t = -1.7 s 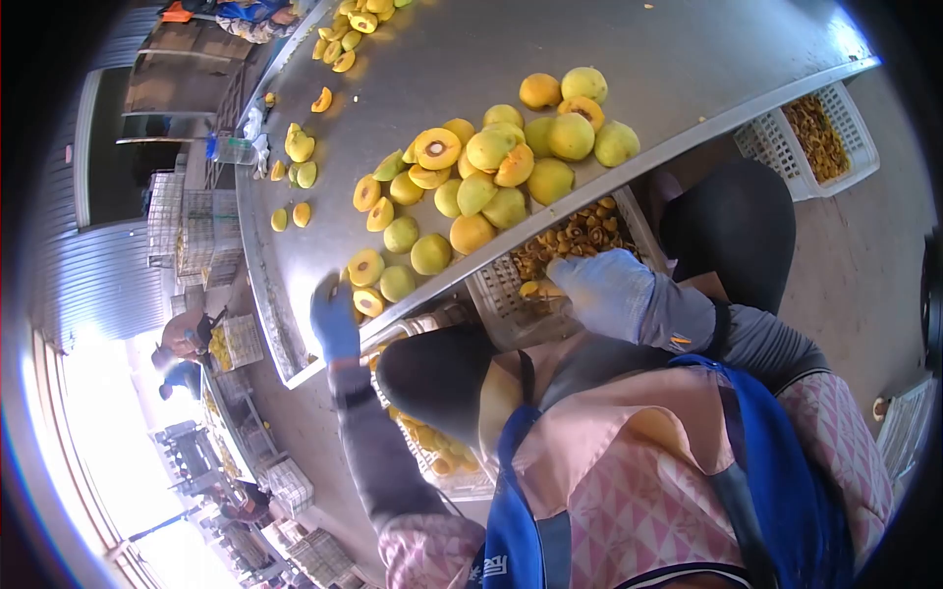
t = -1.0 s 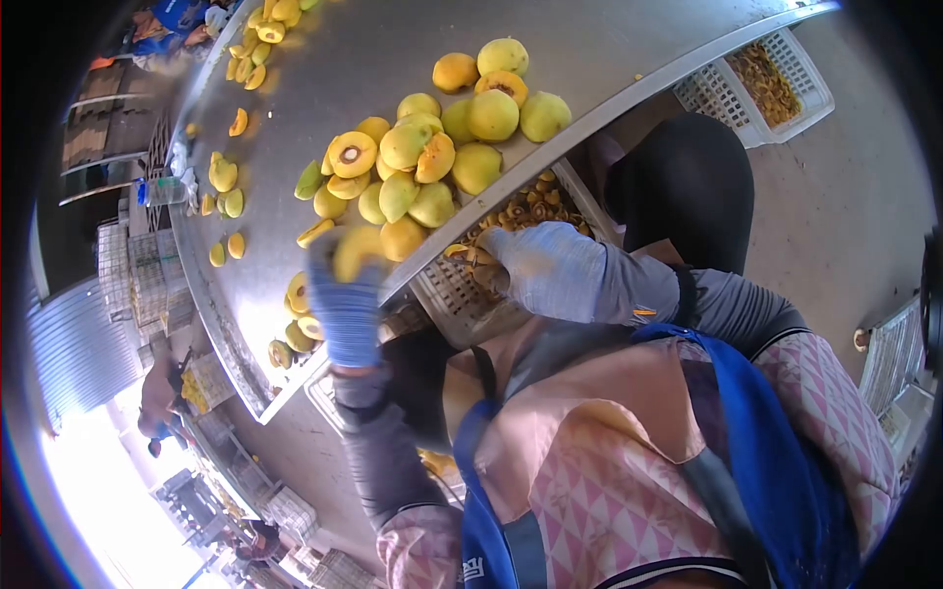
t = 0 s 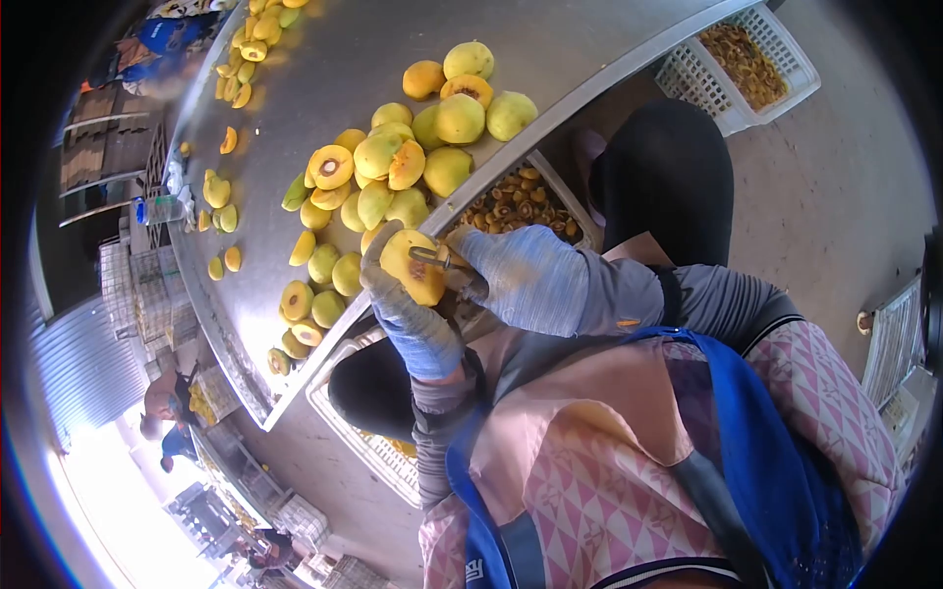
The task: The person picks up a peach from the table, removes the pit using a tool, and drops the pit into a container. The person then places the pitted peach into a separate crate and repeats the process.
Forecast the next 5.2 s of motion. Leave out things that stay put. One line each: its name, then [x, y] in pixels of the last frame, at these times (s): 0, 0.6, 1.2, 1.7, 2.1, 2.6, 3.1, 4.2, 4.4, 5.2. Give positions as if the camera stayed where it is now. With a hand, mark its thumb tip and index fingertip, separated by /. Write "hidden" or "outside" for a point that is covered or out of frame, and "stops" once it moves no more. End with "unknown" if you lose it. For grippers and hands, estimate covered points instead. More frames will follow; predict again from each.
metal pitting tool: [441, 262] [452, 282] [463, 298] [457, 290] [425, 275] [424, 257] [441, 269] [469, 292] [467, 294] [428, 228]
yellow peach half: [414, 267] [425, 266] [324, 417] hidden hidden hidden hidden hidden hidden hidden
yellow peach half: [302, 247] [302, 247] [302, 247] [302, 247] [310, 263] [398, 270] [412, 260] [330, 419] hidden hidden
yellow peach half with pale pit: [330, 166] [330, 166] [330, 166] [330, 166] [330, 166] [330, 166] [330, 166] [330, 166] [330, 166] [354, 220]
left hand: [357, 280]/[389, 230] [389, 253]/[405, 237] [303, 411]/[305, 396] [294, 246]/[296, 251] [311, 257]/[300, 245] [357, 271]/[382, 234] [374, 250]/[392, 227] [298, 421]/[312, 402] [318, 421]/[309, 424] [359, 221]/[342, 201]
right hand: [459, 288]/[458, 246] [464, 300]/[469, 279] [479, 309]/[489, 288] [471, 301]/[479, 277] [437, 295]/[444, 269] [435, 281]/[444, 254] [454, 287]/[451, 258] [487, 308]/[477, 285] [492, 303]/[485, 283] [439, 253]/[443, 222]

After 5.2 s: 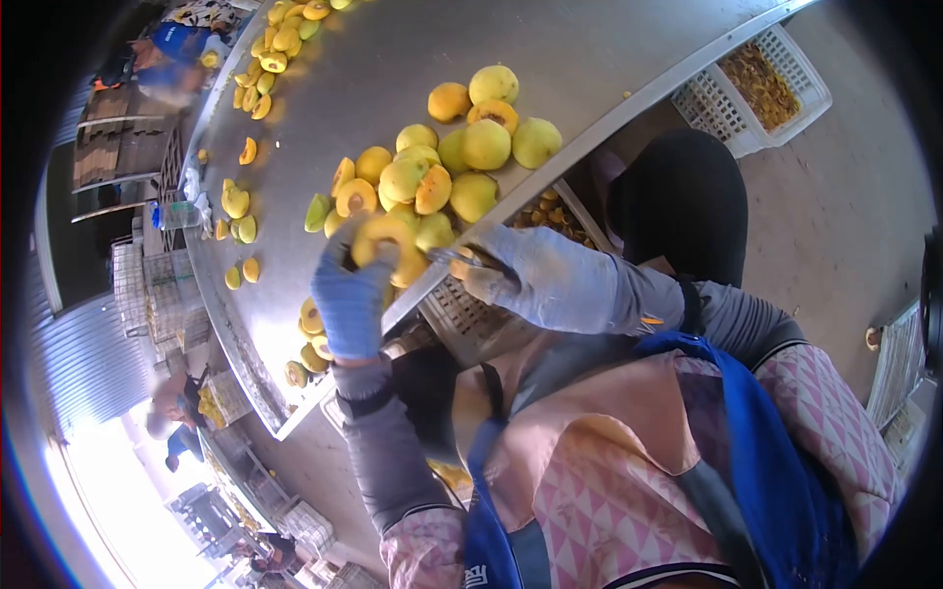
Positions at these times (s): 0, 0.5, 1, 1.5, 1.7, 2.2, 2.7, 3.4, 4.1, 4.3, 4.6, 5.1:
metal pitting tool: [460, 259] [457, 294] [468, 293] [476, 293] [478, 306] [477, 302] [494, 320] [488, 301] [464, 280] [468, 307] [480, 324] [470, 307]
yellow peach half with pale pit: [383, 244] [432, 299] [443, 293] [453, 290] [454, 293] [461, 288] [415, 353] hidden hidden hidden hidden hidden
yellow peach half: [355, 199] [355, 199] [355, 199] [355, 199] [355, 199] [355, 199] [355, 199] [354, 198] [441, 316] [450, 325] [458, 316] [448, 313]
left hand: [388, 246]/[370, 225] [372, 293]/[412, 261] [378, 291]/[422, 257] [384, 266]/[451, 246] [400, 272]/[438, 256] [433, 270]/[440, 258] [362, 348]/[398, 318] [361, 199]/[329, 203] [366, 306]/[429, 259] [383, 303]/[422, 262] [406, 308]/[445, 272] [377, 309]/[425, 277]
right hand: [471, 285]/[474, 253] [465, 313]/[471, 284] [477, 316]/[478, 285] [486, 316]/[489, 284] [488, 325]/[489, 296] [492, 320]/[496, 301] [490, 335]/[495, 330] [526, 314]/[513, 300] [455, 316]/[446, 269] [465, 323]/[450, 284] [478, 334]/[472, 314] [483, 330]/[480, 289]

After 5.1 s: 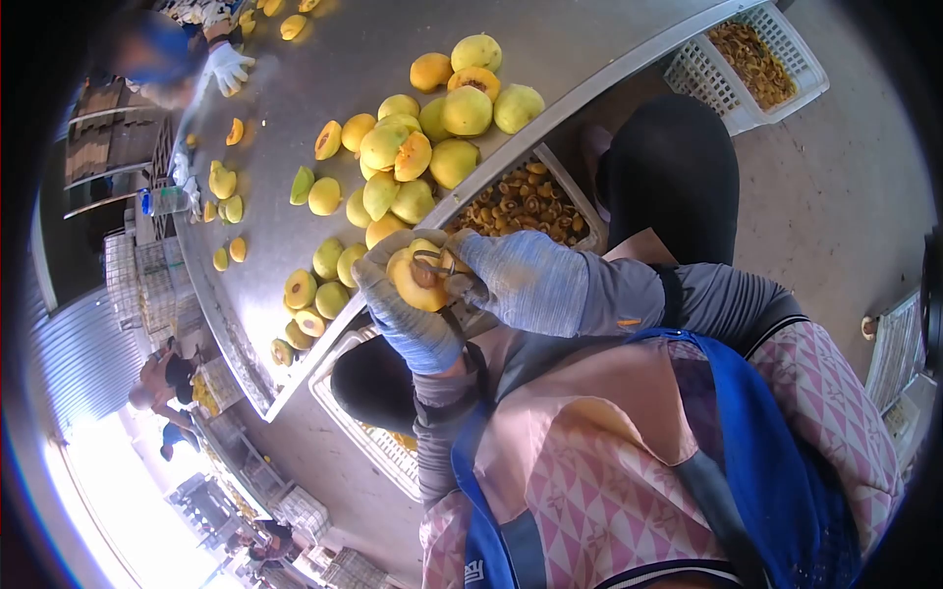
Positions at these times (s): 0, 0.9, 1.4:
yellow peach half: [421, 275] [435, 259] [438, 262]
left hand: [350, 273]/[400, 241] [388, 250]/[412, 233] [395, 255]/[418, 236]
right hand: [458, 293]/[455, 251] [470, 297]/[470, 269] [464, 290]/[465, 275]

